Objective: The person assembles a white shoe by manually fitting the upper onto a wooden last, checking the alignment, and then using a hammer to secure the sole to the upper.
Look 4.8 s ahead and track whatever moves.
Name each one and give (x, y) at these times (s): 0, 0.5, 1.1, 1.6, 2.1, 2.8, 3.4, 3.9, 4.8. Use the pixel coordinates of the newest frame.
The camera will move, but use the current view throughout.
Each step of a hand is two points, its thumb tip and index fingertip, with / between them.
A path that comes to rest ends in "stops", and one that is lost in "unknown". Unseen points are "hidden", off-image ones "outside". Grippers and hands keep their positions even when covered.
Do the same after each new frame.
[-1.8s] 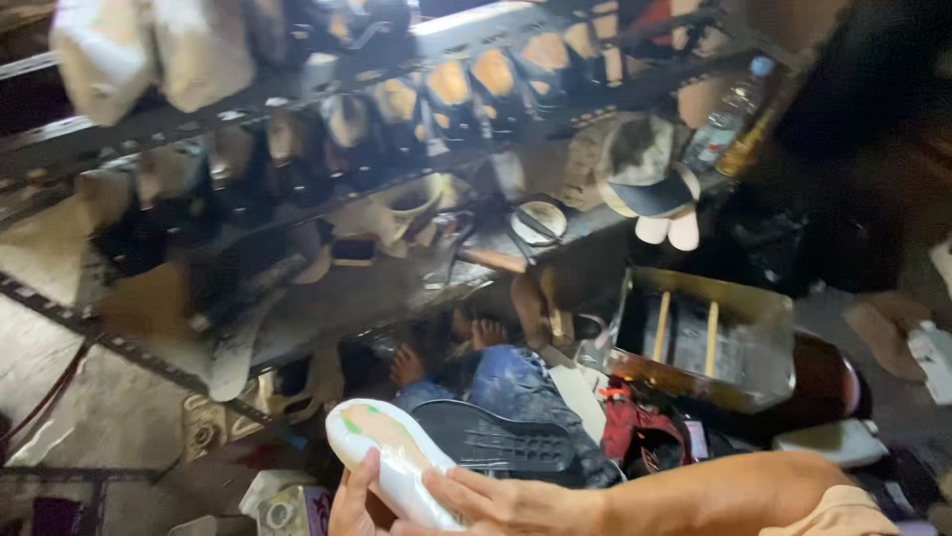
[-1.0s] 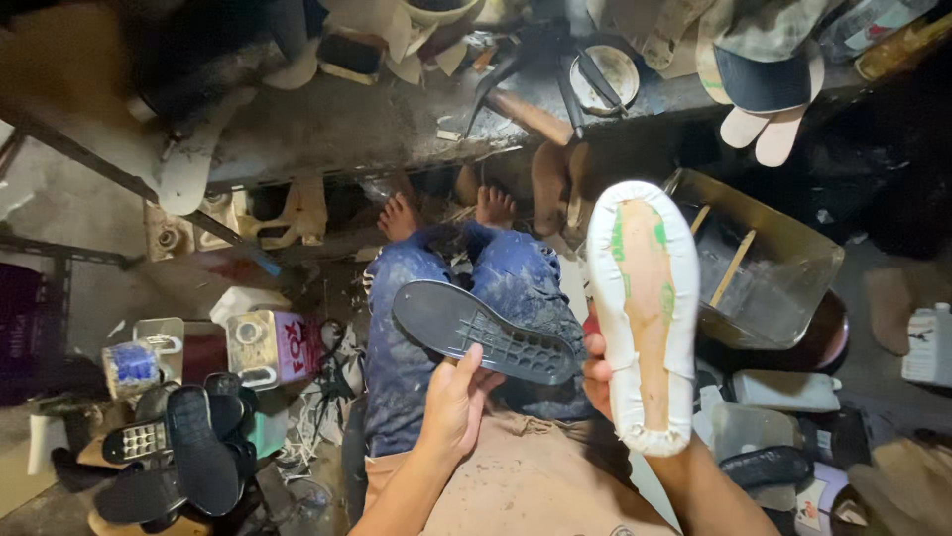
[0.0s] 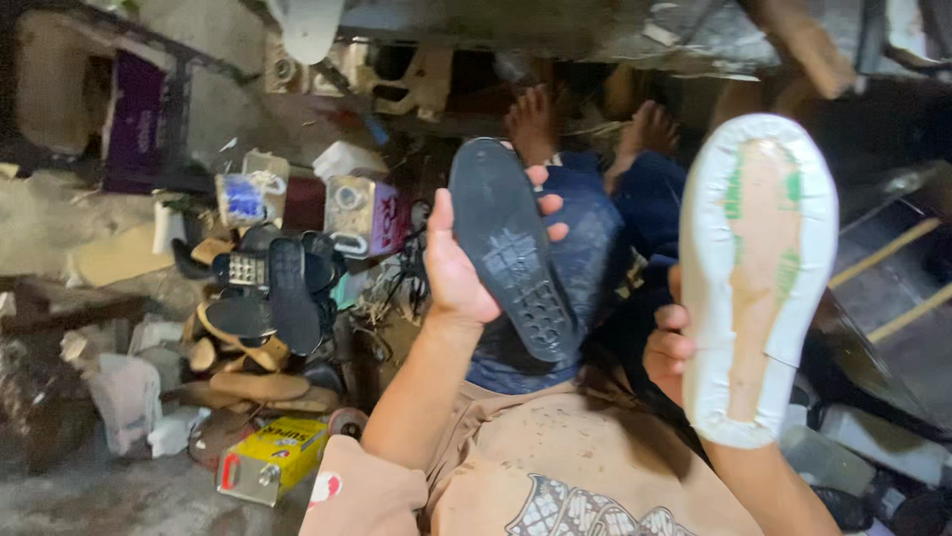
white shoe upper on wooden last: (756, 280) (740, 292) (715, 318) (594, 323) (587, 325) (585, 325) (580, 319) (574, 314) (670, 361)
black rubber sole: (513, 250) (521, 253) (522, 269) (496, 279) (499, 275) (492, 278) (484, 274) (483, 279) (641, 431)
left hand: (440, 197)/(520, 174) (458, 210)/(527, 170) (454, 222)/(516, 170) (527, 356)/(515, 186) (561, 366)/(532, 208) (553, 359)/(533, 208) (547, 349)/(527, 201) (548, 342)/(521, 200) (668, 463)/(676, 376)
right hand: (748, 296)/(674, 276) (737, 298)/(671, 292) (734, 326)/(652, 321) (617, 389)/(655, 332) (614, 394)/(653, 340) (618, 407)/(645, 331) (615, 403)/(644, 326) (613, 389)/(641, 317) (633, 230)/(632, 294)

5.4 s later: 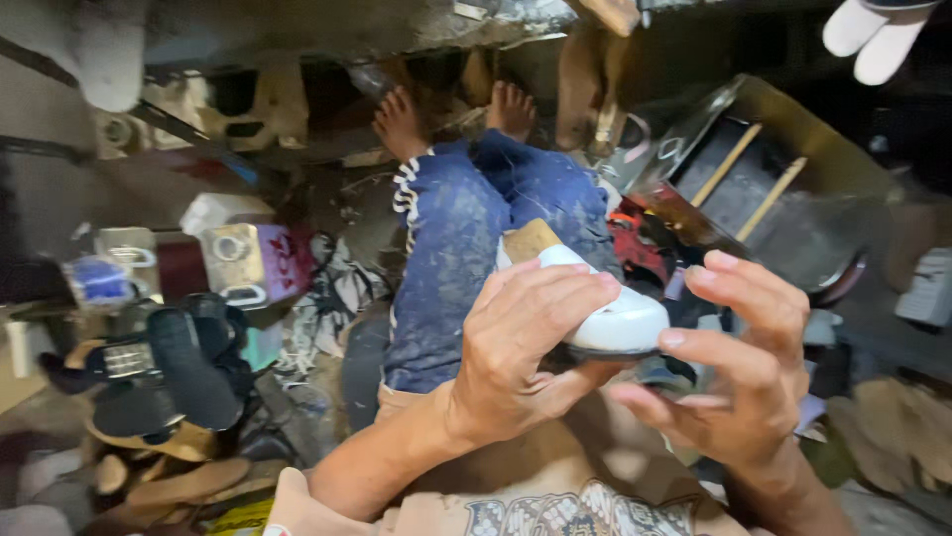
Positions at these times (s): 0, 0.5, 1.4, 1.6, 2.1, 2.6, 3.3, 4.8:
white shoe upper on wooden last: (588, 298) (576, 283) (583, 279) (582, 280) (560, 321) (552, 324) (555, 328) (553, 338)
black rubber sole: (598, 354) (604, 344) (610, 316) (609, 320) (574, 384) (565, 392) (564, 396) (568, 417)
left hand: (621, 358)/(610, 298) (627, 343)/(622, 280) (633, 323)/(615, 258) (634, 326)/(614, 264) (584, 400)/(566, 322) (574, 404)/(561, 333) (571, 406)/(556, 338) (575, 437)/(567, 362)
right hand: (622, 395)/(675, 338) (620, 356)/(676, 355) (627, 326)/(672, 313) (629, 330)/(676, 312) (583, 409)/(626, 294) (572, 407)/(621, 393) (576, 431)/(641, 298) (590, 443)/(647, 387)

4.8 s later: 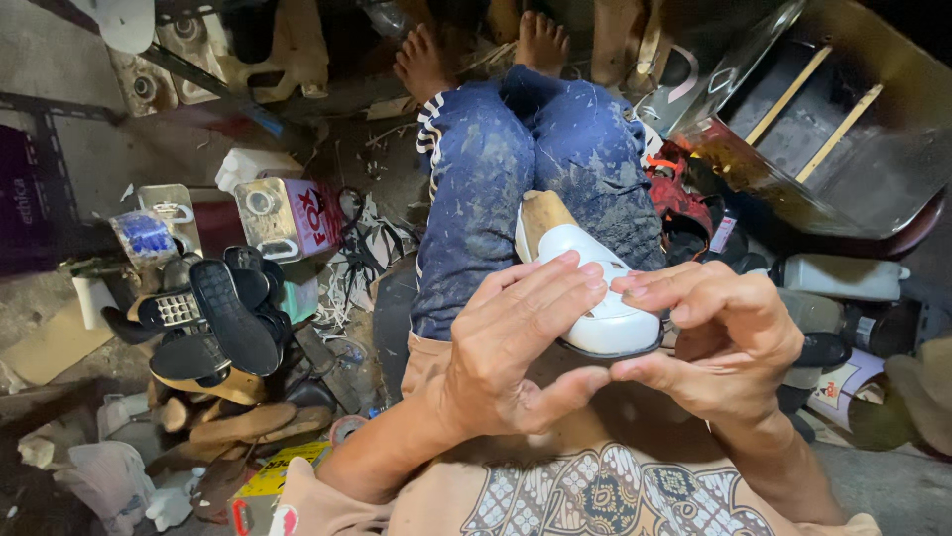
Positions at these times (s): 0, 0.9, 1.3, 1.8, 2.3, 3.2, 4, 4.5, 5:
white shoe upper on wooden last: (583, 271) (571, 288) (573, 293) (573, 290) (568, 292) (638, 234) (543, 214) (544, 201) (538, 192)
black rubber sole: (598, 354) (575, 379) (583, 386) (578, 378) (571, 384) (648, 285) (567, 268) (558, 249) (553, 258)
left hand: (606, 374)/(598, 295) (577, 392)/(582, 328) (581, 397)/(580, 325) (581, 392)/(575, 320) (587, 402)/(574, 327) (525, 362)/(502, 299) (540, 321)/(510, 257) (546, 319)/(512, 264) (542, 326)/(504, 262)
right hand: (622, 382)/(688, 324) (601, 410)/(644, 338) (606, 413)/(630, 328) (607, 404)/(647, 310) (612, 410)/(645, 309) (815, 222)/(723, 132) (556, 290)/(583, 202) (547, 273)/(573, 145) (546, 280)/(554, 171)

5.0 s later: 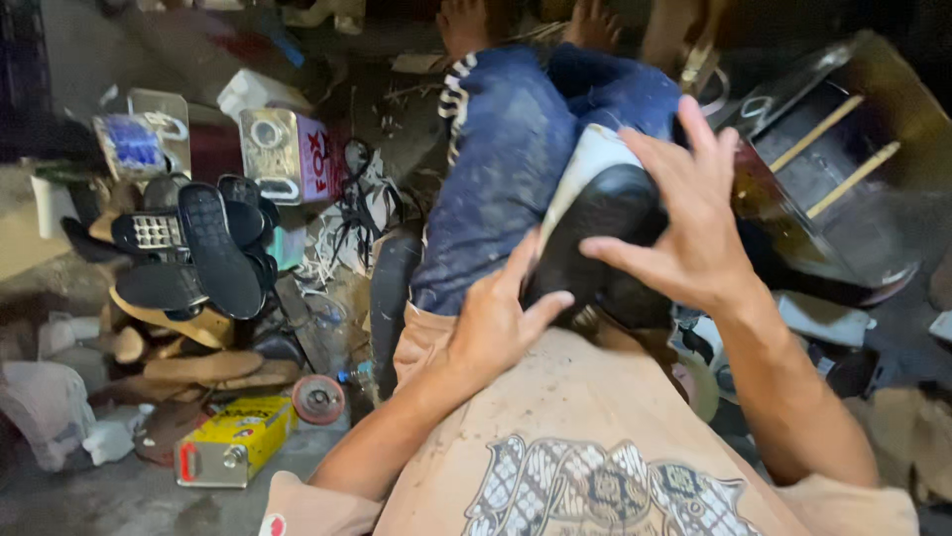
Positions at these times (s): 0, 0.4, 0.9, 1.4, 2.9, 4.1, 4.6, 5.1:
white shoe upper on wooden last: (589, 167) (573, 210) (578, 198) (582, 189) (590, 181) (597, 157) (601, 167) (592, 170)
black rubber sole: (595, 238) (573, 278) (586, 270) (588, 245) (595, 233) (596, 201) (603, 213) (591, 212)
left hand: (565, 305)/(536, 233) (556, 336)/(522, 300) (565, 288)/(568, 269) (586, 265)/(567, 231) (585, 250)/(574, 218) (612, 204)/(581, 191) (611, 210)/(581, 197) (599, 217)/(569, 184)
right hand: (588, 259)/(624, 145) (586, 301)/(615, 212) (592, 310)/(623, 302) (600, 285)/(622, 226) (606, 276)/(624, 225) (618, 225)/(633, 202) (615, 241)/(637, 213) (605, 245)/(632, 205)

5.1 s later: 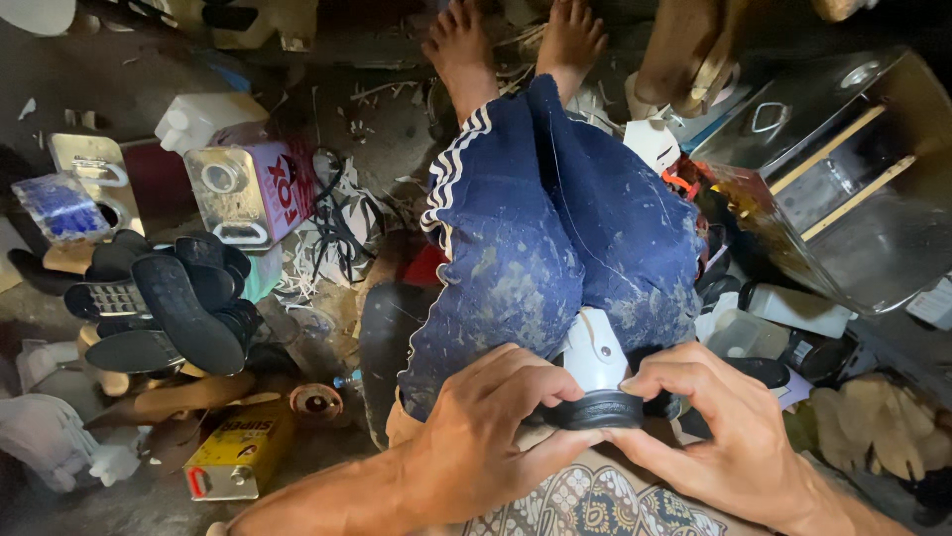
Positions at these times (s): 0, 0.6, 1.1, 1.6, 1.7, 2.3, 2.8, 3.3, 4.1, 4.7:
white shoe upper on wooden last: (593, 353) (594, 354) (592, 344) (569, 460) (566, 487) (555, 485) (534, 415) (543, 419) (528, 412) (555, 390)
black rubber sole: (593, 411) (595, 413) (593, 397) (580, 519) outside outside (538, 463) (515, 485) (536, 467) (560, 433)
left hand: (602, 438)/(570, 405) (599, 431)/(569, 408) (590, 431)/(565, 381) outside/(565, 477) outside/(567, 512) outside (501, 509)/(458, 450) (507, 521)/(472, 456) (504, 499)/(466, 450) (501, 485)/(461, 430)
right hand: (607, 430)/(636, 391) (612, 437)/(639, 390) (607, 430)/(638, 375) (599, 512)/(649, 434) (594, 528)/(648, 453) (599, 481)/(614, 420) (558, 453)/(584, 415) (516, 488)/(539, 473) (552, 445)/(577, 404) (651, 405)/(712, 375)

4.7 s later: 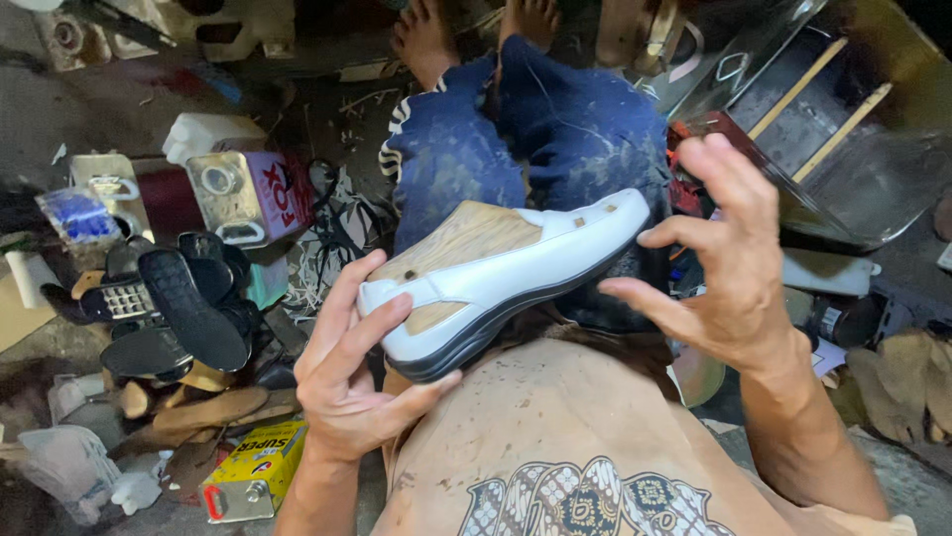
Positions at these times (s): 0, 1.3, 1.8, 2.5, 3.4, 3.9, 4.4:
white shoe upper on wooden last: (498, 268) (550, 237) (546, 246) (548, 258) (550, 251) (559, 268) (614, 349)
black rubber sole: (509, 311) (579, 271) (582, 275) (575, 283) (604, 287) (616, 314) (650, 441)
left hand: (457, 374)/(404, 307) (583, 318)/(552, 218) (612, 287)/(590, 204) (593, 295)/(582, 226) (649, 285)/(631, 228) (644, 314)/(636, 257) (687, 475)/(673, 384)
right hand: (604, 284)/(652, 234) (608, 275)/(633, 196) (613, 271)/(653, 240) (607, 299)/(597, 179) (653, 276)/(680, 260) (657, 328)/(655, 186) (671, 391)/(718, 267)

